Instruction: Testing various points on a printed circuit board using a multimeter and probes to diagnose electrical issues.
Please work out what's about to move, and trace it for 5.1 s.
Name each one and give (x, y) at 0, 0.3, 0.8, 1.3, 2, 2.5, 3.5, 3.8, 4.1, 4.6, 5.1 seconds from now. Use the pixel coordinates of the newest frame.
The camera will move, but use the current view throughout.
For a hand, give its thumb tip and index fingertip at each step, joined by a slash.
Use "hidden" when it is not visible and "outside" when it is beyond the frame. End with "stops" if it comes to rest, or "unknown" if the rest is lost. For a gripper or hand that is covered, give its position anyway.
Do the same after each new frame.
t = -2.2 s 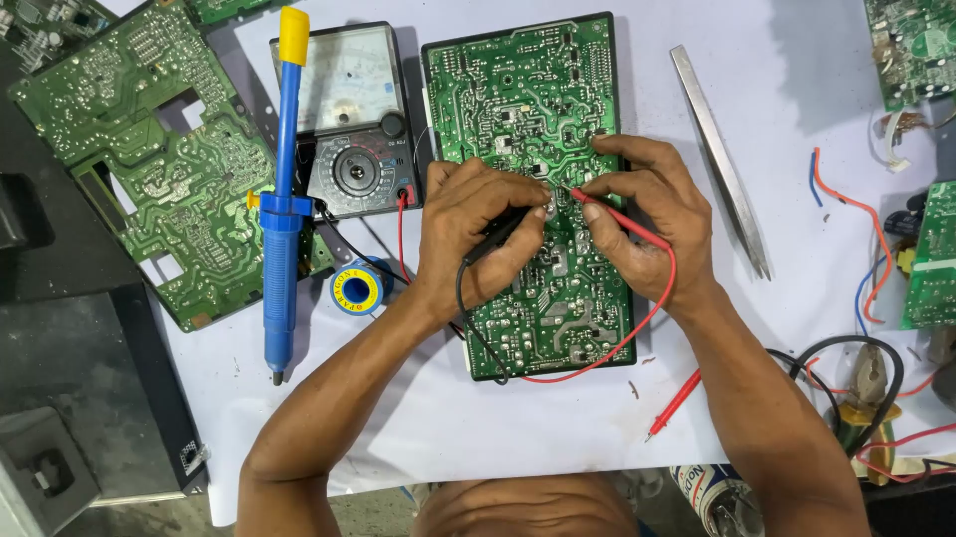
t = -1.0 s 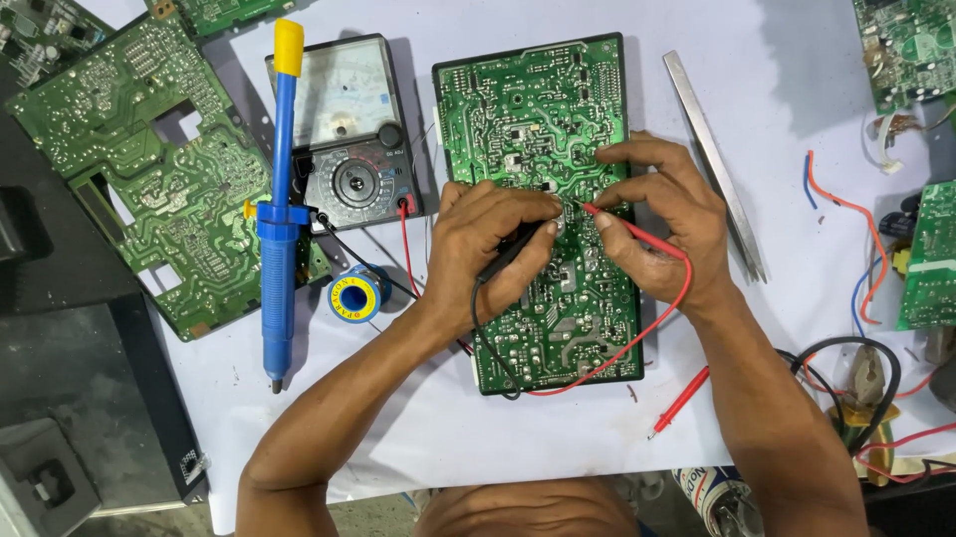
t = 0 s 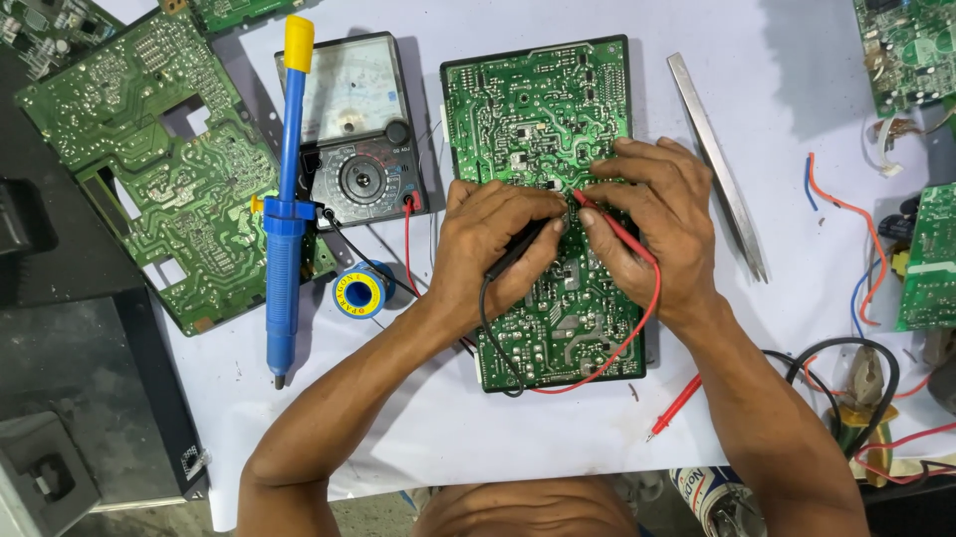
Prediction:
green circuit board with black rim: (548, 213) (550, 215) (547, 214) (547, 214) (547, 214) (567, 220) stops
red multimeter probe with red lead: (612, 225) (584, 373) (490, 522) (631, 234) (711, 210) (620, 220) stops
black multimeter probe: (517, 248) (499, 267) (428, 328) (466, 201) (490, 222) (497, 229) (507, 233) stops
left hand: (559, 222)/(565, 215) (519, 260)/(531, 260) (449, 316)/(433, 330) (511, 187)/(521, 172) (529, 194)/(531, 185) (534, 195)/(543, 187) (553, 205)/(560, 200) stops
right hand: (581, 206)/(588, 192) (551, 348)/(556, 355) (498, 524)/(437, 525) (594, 217)/(606, 200) (676, 179)/(670, 183) (590, 213)/(592, 196) (588, 209)/(583, 202) stops

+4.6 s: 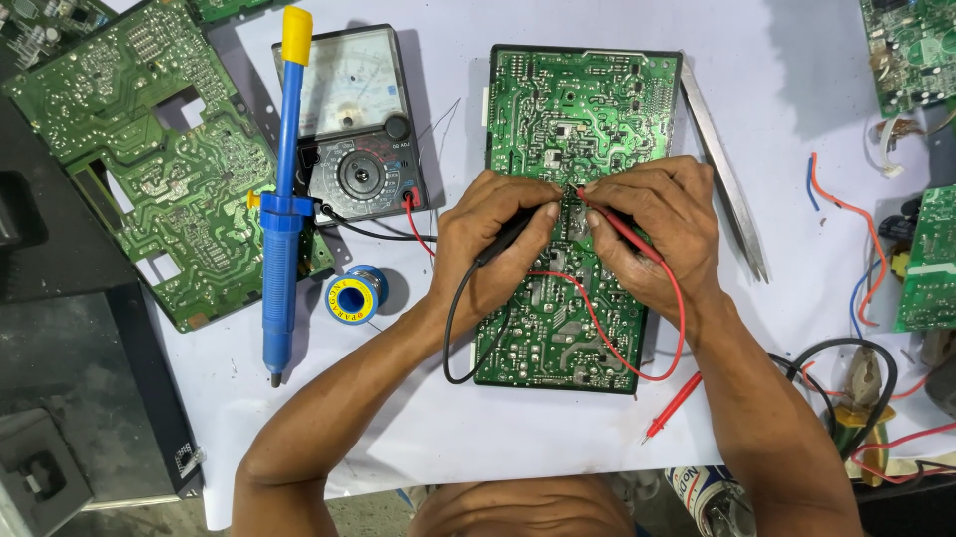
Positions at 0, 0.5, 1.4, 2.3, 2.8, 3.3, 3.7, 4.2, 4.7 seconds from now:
red multimeter probe with red lead: (615, 222) (617, 222) (616, 223) (619, 230) (610, 235) stops
black multimeter probe: (509, 233) (508, 234) (510, 235) (507, 240) (497, 239) (497, 236) (498, 239) (497, 239) (488, 224)
left hand: (557, 204)/(563, 196) (556, 206)/(563, 201) (556, 206)/(563, 198) (555, 209)/(560, 207) (539, 205)/(545, 206) stops
right hand: (588, 208)/(585, 197) (588, 210)/(584, 199) (587, 207)/(584, 197) (585, 214)/(584, 205) (577, 220)/(574, 215) (574, 219)/(575, 213) (571, 227)/(571, 223) stops

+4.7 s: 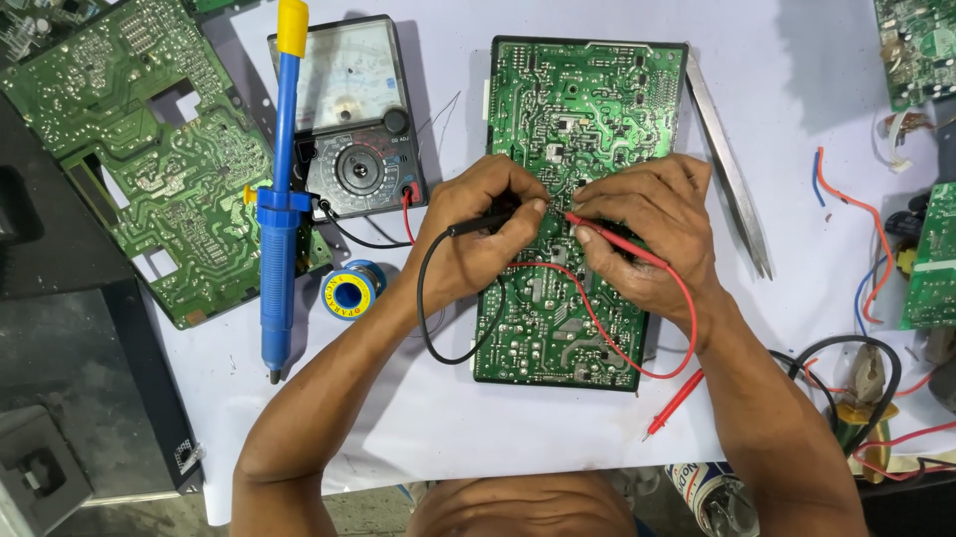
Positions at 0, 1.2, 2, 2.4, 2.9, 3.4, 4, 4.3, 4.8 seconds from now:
red multimeter probe with red lead: (609, 237) (620, 215) (622, 169) (620, 171) (631, 174) (626, 177) (603, 167) stops
black multimeter probe: (488, 221) (465, 193) (489, 196) (488, 195) (489, 198) (483, 193) stops
left hand: (538, 202)/(545, 199) (517, 152)/(507, 134) (532, 180)/(533, 153) (533, 182)/(535, 157) (534, 178)/(536, 153) (529, 173)/(531, 148) (525, 164)/(524, 140) stops
right hand: (571, 223)/(574, 216) (585, 204)/(592, 189) (579, 153)/(584, 149) (581, 158)/(586, 153) (590, 157)/(592, 157) (585, 160)/(587, 160) (574, 160)/(568, 136) stops

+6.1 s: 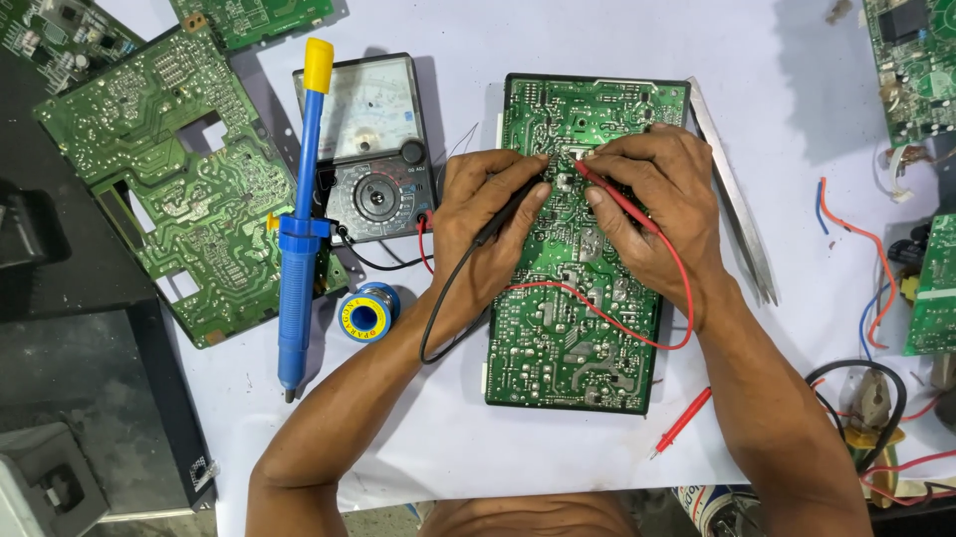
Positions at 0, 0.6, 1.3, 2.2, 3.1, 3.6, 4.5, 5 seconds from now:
red multimeter probe with red lead: (614, 195) (615, 203) (604, 202) (608, 197) (606, 210) stops
black multimeter probe: (506, 212) (488, 221) (495, 222) (498, 219) (488, 225) (485, 225) (486, 223) (477, 226)
left hand: (544, 186)/(546, 158) (530, 194)/(535, 181) (535, 195)/(536, 174) (538, 195)/(541, 170) (530, 197)/(532, 185) (526, 198)/(530, 194) (530, 200)/(532, 191) (520, 200)/(525, 202)
right hand: (585, 186)/(585, 161) (582, 196)/(582, 176) (573, 197)/(570, 168) (579, 191)/(577, 167) (575, 203)/(570, 182) (574, 206)/(567, 189) stops

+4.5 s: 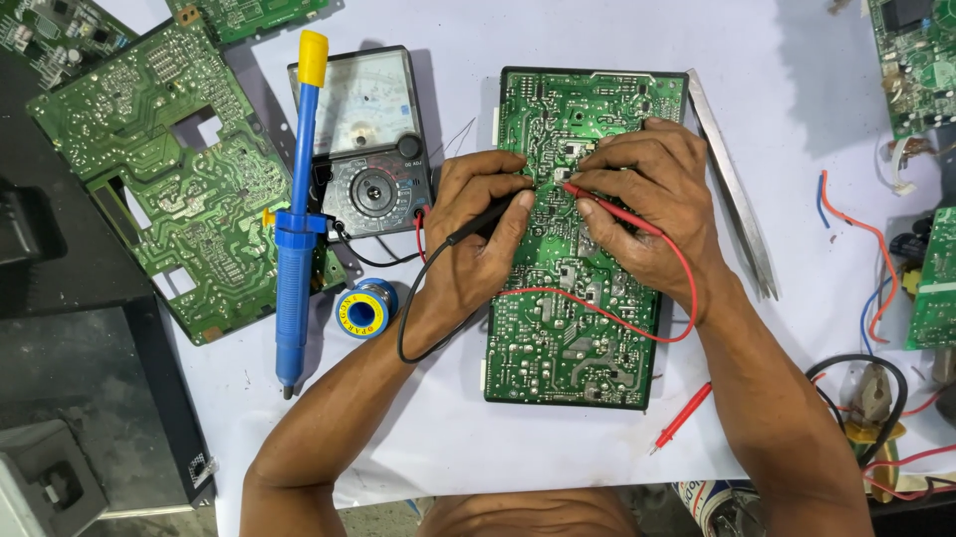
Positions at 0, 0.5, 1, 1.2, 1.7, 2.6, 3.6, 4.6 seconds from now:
green circuit board with black rim: (580, 237) (580, 237) (580, 237) (580, 237) (568, 249) stops
red multimeter probe with red lead: (608, 207) (603, 209) (601, 217) (608, 206) (637, 209) (627, 215) (624, 210) (621, 205)
black multimeter probe: (484, 218) (475, 222) (476, 221) (477, 223) (496, 216) stops
left hand: (528, 195)/(530, 186) (518, 195)/(523, 197) (518, 194)/(522, 193) (521, 194)/(525, 193) (547, 203)/(549, 184) (546, 204)/(550, 185) (548, 201)/(553, 175) (539, 196)/(544, 174)
right hand: (574, 199)/(568, 186) (570, 203)/(566, 187) (570, 212)/(566, 198) (578, 201)/(573, 185) (610, 192)/(604, 187) (590, 193)/(591, 193) (592, 187)/(592, 184) (591, 184)/(589, 173)

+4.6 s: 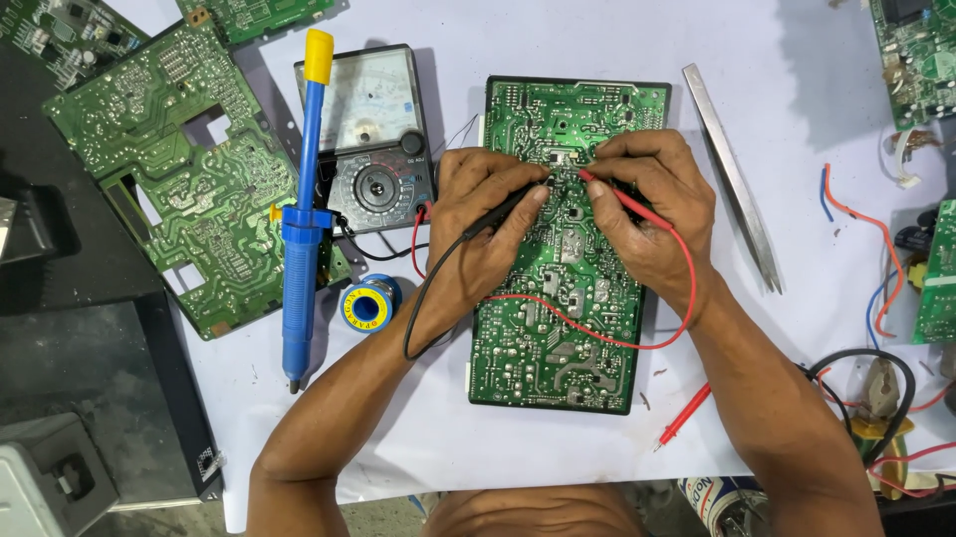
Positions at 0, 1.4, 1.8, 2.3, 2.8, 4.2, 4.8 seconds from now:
red multimeter probe with red lead: (623, 198) (617, 208) (614, 206) (654, 185) (647, 193) (638, 195) (640, 195)
right hand: (592, 178)/(591, 167) (580, 195)/(579, 189) (579, 193)/(578, 185) (624, 159)/(621, 160) (605, 182)/(602, 183) (602, 176)/(602, 176) (605, 177)/(603, 174)

